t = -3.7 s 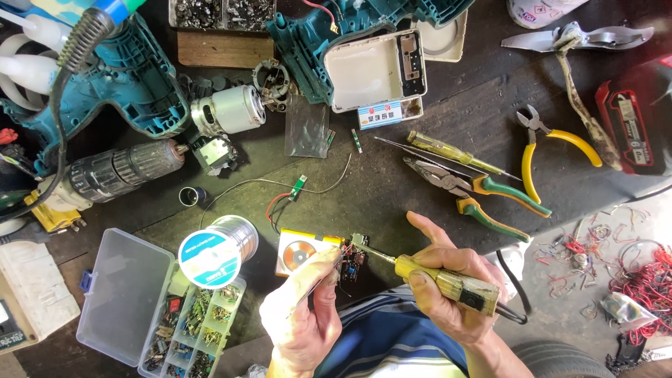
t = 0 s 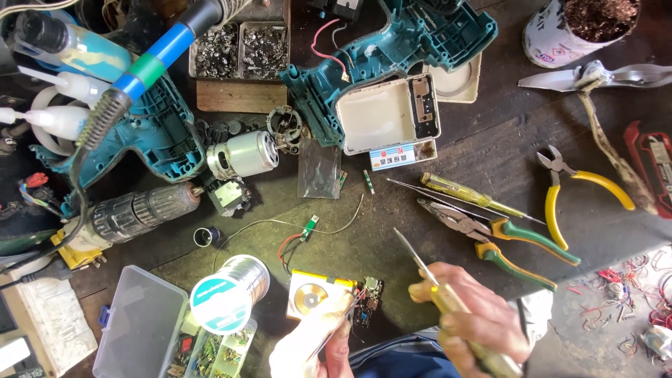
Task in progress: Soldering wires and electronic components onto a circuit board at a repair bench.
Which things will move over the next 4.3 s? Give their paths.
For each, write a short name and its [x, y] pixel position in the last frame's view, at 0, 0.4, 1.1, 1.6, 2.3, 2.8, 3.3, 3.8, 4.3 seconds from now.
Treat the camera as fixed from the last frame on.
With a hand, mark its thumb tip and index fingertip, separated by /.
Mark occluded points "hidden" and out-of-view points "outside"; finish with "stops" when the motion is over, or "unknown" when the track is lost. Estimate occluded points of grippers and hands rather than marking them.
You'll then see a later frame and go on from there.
yellow-handled soldering iron: [454, 309] [410, 325] [409, 319] [413, 316] [411, 311] [410, 319] [403, 314] [398, 315] [397, 311]
metal tweezers: [328, 338] [325, 344] [285, 373] [355, 308] [360, 325] [355, 318] [320, 356] [323, 343] [340, 330]
battery pack with copper coil and circuit board: [330, 297] [332, 308] [352, 312] [372, 306] [347, 295] [346, 300] [338, 314] [338, 311] [347, 310]
left hand: [338, 322]/[343, 302] [338, 329]/[337, 315] [317, 349]/[319, 337] [364, 303]/[370, 293] [366, 299]/[370, 294] [363, 299]/[369, 296] [320, 349]/[323, 310] [320, 341]/[321, 300] [325, 330]/[344, 297]
right hand: [456, 350]/[446, 317] [370, 353]/[393, 325] [383, 339]/[396, 316] [393, 329]/[401, 311] [393, 322]/[398, 312] [396, 350]/[393, 312] [367, 337]/[392, 317] [362, 341]/[387, 316] [369, 334]/[384, 314]

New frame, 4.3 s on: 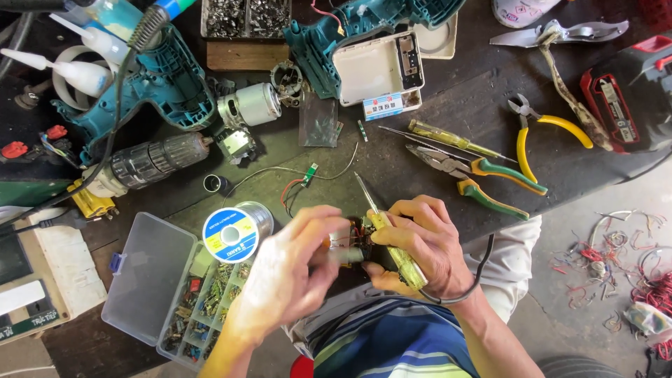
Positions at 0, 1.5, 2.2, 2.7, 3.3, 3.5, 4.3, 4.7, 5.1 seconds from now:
metal tweezers: [338, 255] [344, 255] [329, 262] [324, 274] [318, 291] [302, 308] [352, 277] stops
left hand: [324, 258]/[342, 224] [324, 257]/[353, 230] [329, 267]/[331, 235] [329, 271]/[349, 228] [327, 278]/[316, 251] [317, 297]/[314, 286] [349, 273]/[354, 250] stops
right hand: [364, 259]/[377, 236] [365, 257]/[377, 236] [365, 260]/[378, 240] [366, 259]/[377, 242] [367, 263]/[381, 239] [371, 265]/[390, 241] [372, 269]/[379, 238] stops

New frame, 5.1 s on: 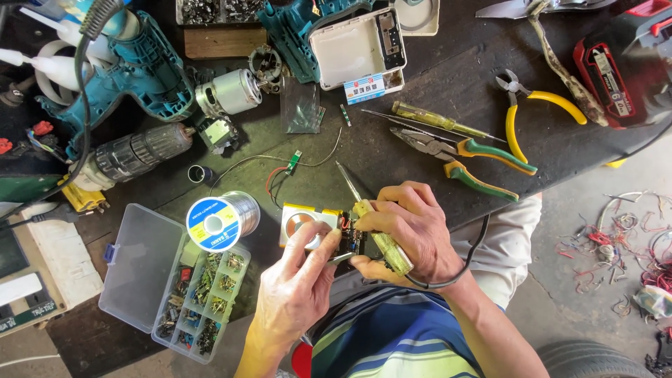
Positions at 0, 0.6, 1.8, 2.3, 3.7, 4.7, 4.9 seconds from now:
yellow-handled soldering iron: [374, 225] [424, 271] [421, 269] [392, 284] [385, 272] [435, 291] [386, 294]
metal tweezers: [336, 259] [302, 325] hidden [299, 310] [294, 290] [292, 273] [292, 273]
left hand: [329, 257]/[336, 233] [313, 310]/[316, 302] [302, 331]/[316, 315] [309, 308]/[315, 293] [302, 290]/[302, 277] [297, 274]/[303, 264] [298, 274]/[303, 265]
right hand: [350, 253]/[361, 224] [387, 274]/[425, 280] [386, 275]/[419, 282] [358, 280]/[385, 290] [346, 272]/[380, 279] [412, 296]/[424, 299] [377, 296]/[374, 302]

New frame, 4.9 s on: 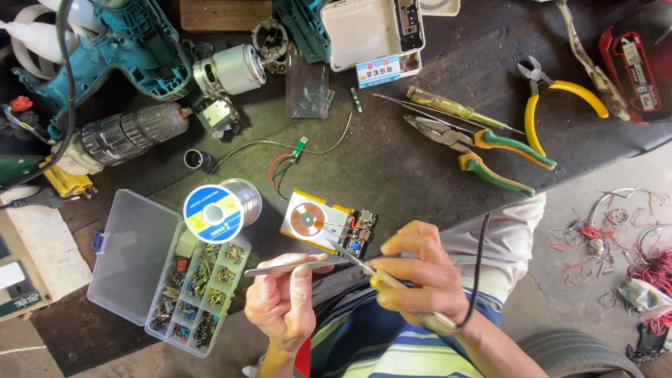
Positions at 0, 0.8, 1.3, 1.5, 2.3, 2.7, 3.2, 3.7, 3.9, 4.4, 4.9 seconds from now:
yellow-handled soldering iron: [397, 291] [392, 282] [435, 276] [390, 275] [372, 272] [370, 272] [372, 270] [371, 270] [371, 270] [371, 270] [381, 272]
metal tweezers: [296, 267] [293, 271] [297, 274] [297, 276] [298, 279] [295, 279] [296, 282] stops
left hand: [302, 268]/[308, 258] [299, 271]/[303, 261] [304, 274]/[303, 261] [305, 277]/[306, 264] [307, 281]/[305, 267] [301, 280]/[301, 266] [305, 285]/[299, 269] stops
right hand: [388, 293]/[385, 299] [361, 281]/[379, 283] [398, 272]/[423, 279] [363, 267]/[374, 279] [369, 290]/[358, 272] [366, 291]/[355, 273] [368, 288]/[356, 273] [369, 288]/[357, 272] [370, 290]/[357, 274] [370, 289]/[357, 272] [364, 278]/[362, 276]

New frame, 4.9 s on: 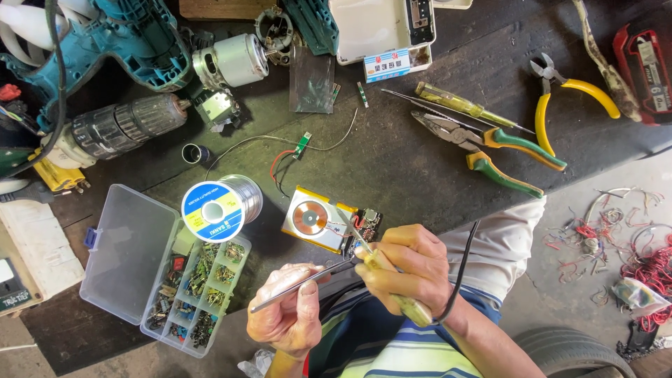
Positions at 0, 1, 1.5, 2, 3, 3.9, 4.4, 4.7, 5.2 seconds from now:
yellow-handled soldering iron: [387, 274] [454, 312] [441, 304] [447, 308] [398, 290] [433, 283] [464, 288] [453, 286] [440, 283]
metal tweezers: [300, 286] [300, 268] [298, 266] [297, 244] [296, 251] [301, 254] [301, 252] [302, 251] [301, 246]
left hand: [310, 283]/[306, 271] [306, 265]/[307, 260] [305, 262]/[306, 256] [302, 241]/[305, 241] [303, 251]/[307, 245] [307, 253]/[310, 247] [307, 254]/[310, 244] [308, 252]/[312, 243] [307, 248]/[310, 241]
right hand: [370, 280]/[369, 277] [427, 309]/[439, 301] [412, 302]/[427, 295] [422, 313]/[429, 302] [370, 284]/[375, 289] [426, 308]/[414, 288] [448, 290]/[447, 280] [425, 287]/[433, 276] [411, 285]/[423, 274]

